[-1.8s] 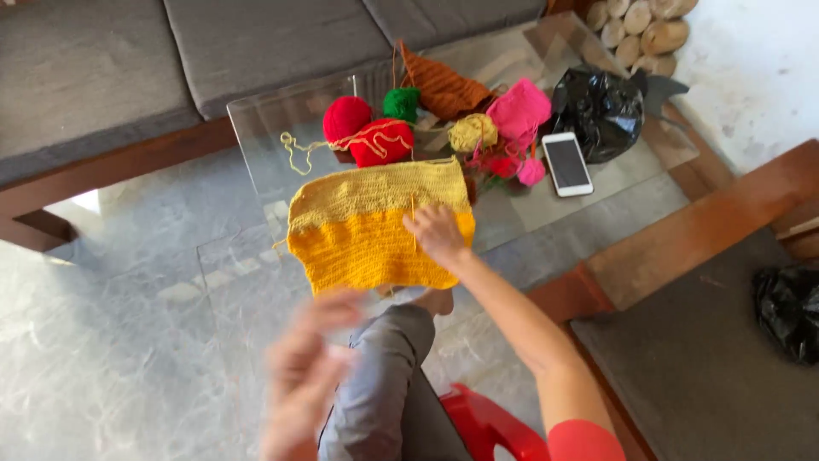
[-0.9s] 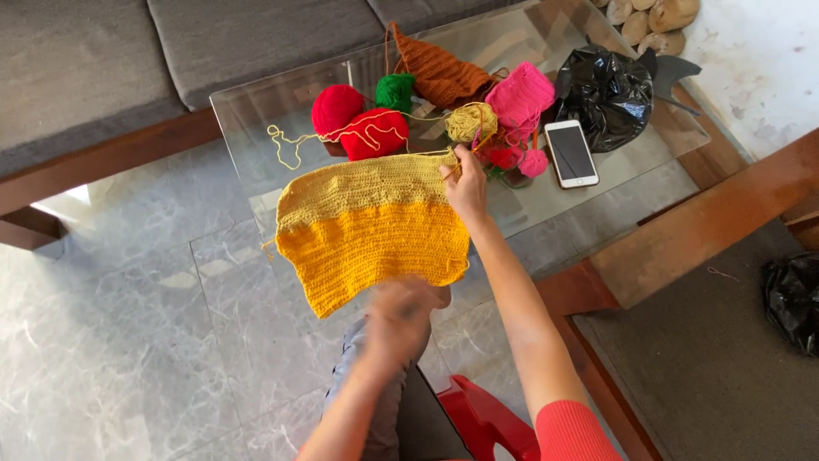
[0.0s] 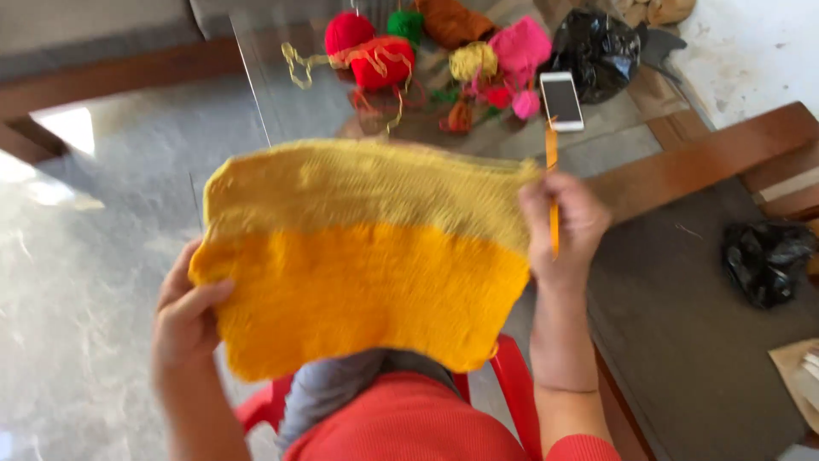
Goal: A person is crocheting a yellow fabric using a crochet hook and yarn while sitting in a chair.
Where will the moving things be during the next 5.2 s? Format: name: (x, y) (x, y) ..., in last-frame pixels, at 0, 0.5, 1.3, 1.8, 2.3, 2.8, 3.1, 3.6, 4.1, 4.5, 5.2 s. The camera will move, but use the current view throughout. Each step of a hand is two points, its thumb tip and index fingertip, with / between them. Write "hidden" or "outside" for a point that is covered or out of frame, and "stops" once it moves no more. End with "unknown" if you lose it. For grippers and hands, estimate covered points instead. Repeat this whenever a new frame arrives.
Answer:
yellow two-tone crocheted fabric: (369, 256) (400, 329) (379, 345) (380, 345) (385, 345) (383, 344) (390, 329) (390, 329) (405, 347) stops
orange crochet hook: (553, 190) (468, 273) (498, 317) (491, 316) (472, 290) (491, 266) (485, 268) (484, 266) (522, 282) (519, 285) (489, 321)
left hand: (234, 287)/(221, 237) (424, 314)/(415, 246) (437, 299)/(434, 284) (435, 297)/(434, 284) (439, 287)/(439, 279) (469, 297)/(476, 280) outside/(530, 346) (493, 380)/(486, 269) (488, 320)/(478, 250) (478, 313)/(480, 312) (419, 262)/(408, 259)
right hand: (518, 186)/(521, 189) (443, 286)/(443, 277) (497, 322)/(476, 310) (470, 315)/(464, 311) (458, 287)/(449, 273) (478, 262)/(470, 252) (475, 263)/(467, 252) (473, 263)/(465, 253) (508, 279)/(501, 268) (505, 279)/(500, 269) (477, 307)/(474, 293)

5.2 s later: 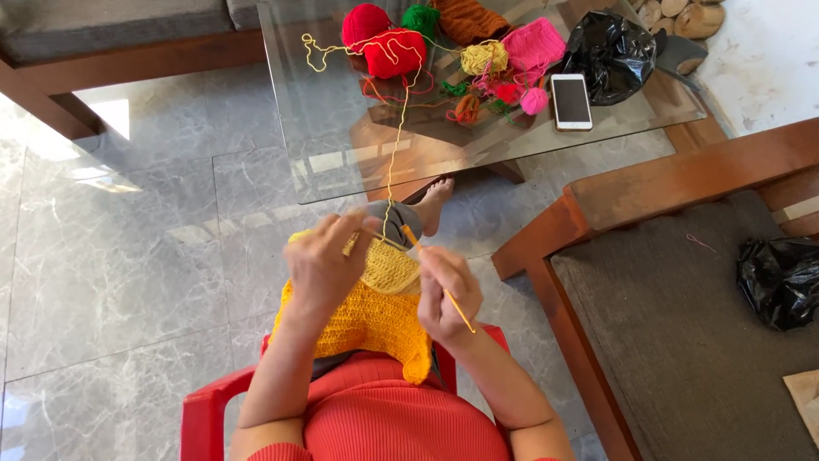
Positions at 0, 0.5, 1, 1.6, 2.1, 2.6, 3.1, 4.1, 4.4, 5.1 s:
yellow two-tone crocheted fabric: (362, 311) (359, 318) (345, 321) (339, 319) (352, 322) (350, 327) (364, 321) (354, 327) (348, 328) (338, 329)
orange crochet hook: (439, 279) (445, 277) (453, 288) (446, 270) (465, 286) (456, 267) (475, 259) (469, 274) (451, 286) (473, 258)
left hand: (368, 225)/(356, 223) (399, 241)/(384, 233) (400, 331)/(395, 312) (408, 296)/(400, 281) (387, 247)/(391, 237) (417, 319)/(369, 208) (346, 253)/(346, 281) (415, 338)/(347, 203) (420, 297)/(373, 206) (413, 298)/(370, 205)
right hand: (428, 268)/(424, 255) (430, 262)/(428, 250) (446, 279)/(441, 269) (432, 258)/(426, 250) (452, 273)/(447, 265) (449, 262)/(442, 255) (473, 256)/(464, 251) (452, 272)/(446, 265) (443, 291)/(436, 287) (469, 257)/(453, 255)

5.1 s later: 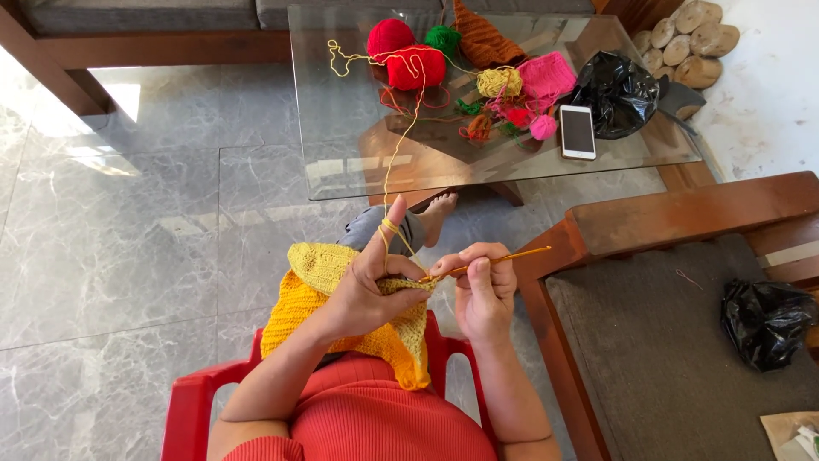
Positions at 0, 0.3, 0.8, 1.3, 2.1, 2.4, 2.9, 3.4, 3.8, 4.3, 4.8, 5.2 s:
orange crochet hook: (488, 262) (487, 267) (484, 271) (485, 284) (475, 309) (498, 305) (471, 287) (469, 280) (500, 300) (504, 301) (487, 293) (472, 301)
left hand: (428, 295)/(397, 200) (421, 305)/(416, 215) (417, 310)/(421, 218) (417, 309)/(426, 218) (426, 300)/(415, 211) (420, 305)/(421, 221) (438, 284)/(424, 208) (439, 280)/(420, 206) (432, 286)/(432, 223) (431, 291)/(438, 238) (443, 285)/(434, 220) (444, 278)/(430, 211)
right hand: (485, 261)/(468, 258) (481, 267)/(463, 265) (477, 271)/(461, 269) (460, 285)/(449, 281) (457, 304)/(447, 286) (492, 306)/(471, 296) (460, 281)/(447, 270) (453, 273)/(445, 262) (489, 296)/(475, 285) (492, 292)/(475, 291) (472, 283)/(459, 272) (446, 282)/(442, 269)

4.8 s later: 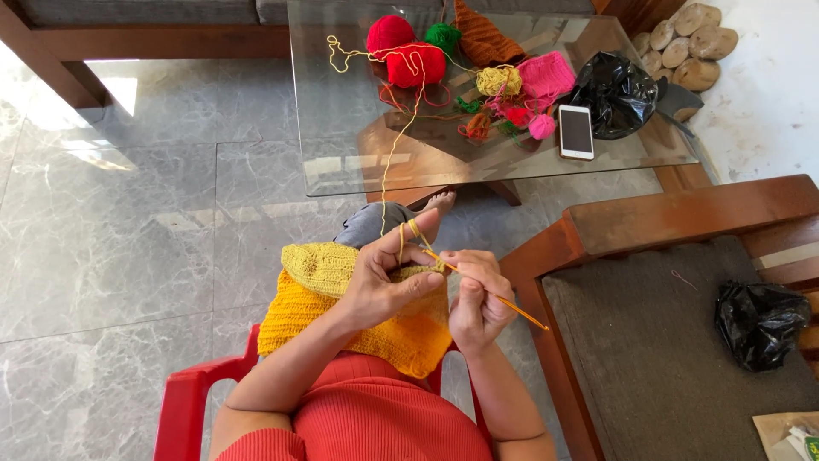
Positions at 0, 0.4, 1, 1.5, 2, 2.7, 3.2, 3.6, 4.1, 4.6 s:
orange crochet hook: (486, 289) (472, 298) (480, 316) (492, 318) (477, 326) (474, 309) (474, 328) (500, 308) (485, 323) (493, 271)
left hand: (442, 281)/(435, 216) (444, 275)/(431, 207) (431, 277)/(429, 226) (413, 282)/(426, 245) (422, 275)/(426, 231) (439, 276)/(432, 219) (429, 271)/(427, 225) (417, 277)/(428, 242) (414, 273)/(429, 240) (441, 279)/(438, 230)
right hand: (472, 280)/(458, 269) (445, 278)/(442, 266) (464, 307)/(458, 286) (472, 313)/(461, 297) (457, 314)/(457, 302) (461, 310)/(458, 286) (454, 318)/(459, 297) (487, 297)/(468, 297) (463, 314)/(459, 300) (480, 262)/(465, 265)

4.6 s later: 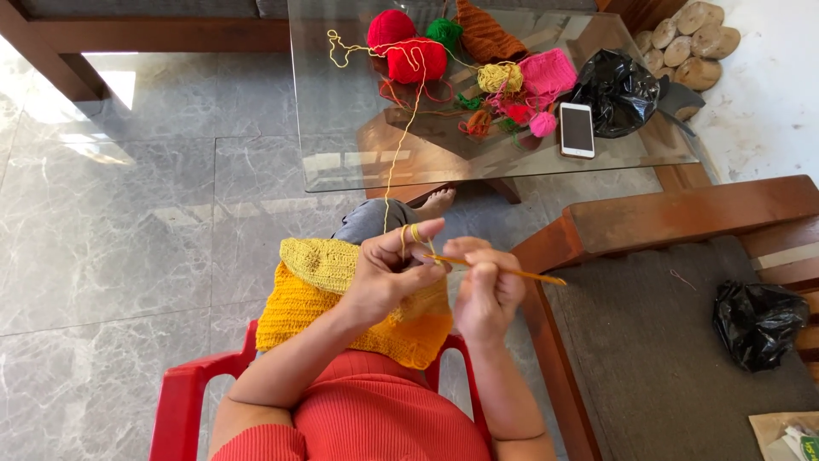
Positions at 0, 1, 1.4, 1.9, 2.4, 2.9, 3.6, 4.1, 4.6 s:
yellow two-tone crocheted fabric: (356, 307) (374, 306) (368, 303) (361, 308) (356, 310) (356, 306) (362, 270) (367, 250) (368, 239)
orange crochet hook: (495, 269) (496, 243) (498, 269) (493, 241) (495, 248) (476, 264) (489, 232) (489, 218) (483, 217)
left hand: (442, 277)/(440, 227) (398, 243)/(387, 260) (438, 285)/(409, 193) (434, 276)/(427, 200) (422, 270)/(426, 218) (414, 261)/(425, 222) (420, 238)/(427, 197) (425, 225)/(439, 183) (424, 220)/(441, 184)
right hand: (482, 260)/(466, 263) (489, 237)/(476, 242) (465, 250)/(457, 241) (496, 237)/(480, 241) (486, 245)/(471, 250) (458, 254)/(448, 256) (473, 225)/(462, 228) (477, 213)/(465, 219) (468, 208)/(457, 214)

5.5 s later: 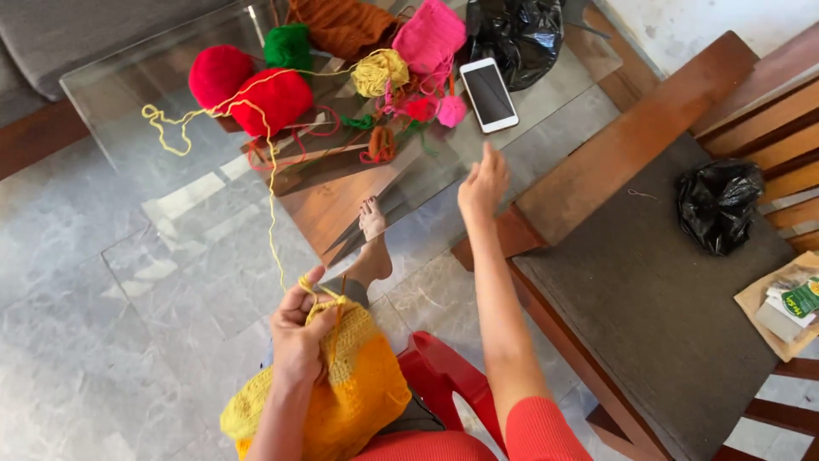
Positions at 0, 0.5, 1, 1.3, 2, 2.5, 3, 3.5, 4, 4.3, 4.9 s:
yellow two-tone crocheted fabric: (322, 384) (324, 369) (324, 374) (325, 389) outside outside outside outside outside outside outside
orange crochet hook: (334, 336) (339, 322) (344, 321) (340, 327) (386, 457) outside outside (467, 441) (481, 454) (461, 425) (463, 444)
left hand: (337, 309)/(321, 271) (341, 303)/(328, 270) (345, 303)/(332, 269) (344, 311)/(325, 272) (373, 411)/(318, 368) (409, 460)/(358, 401) outside/(361, 431) outside/(373, 454) outside outside outside
right hand: (476, 167)/(484, 144) (495, 153)/(499, 122) (495, 156)/(499, 120) (460, 159)/(465, 141) outside outside outside/(471, 452) (483, 442)/(463, 437) outside/(472, 443) (476, 423)/(460, 422) (440, 455)/(443, 443)

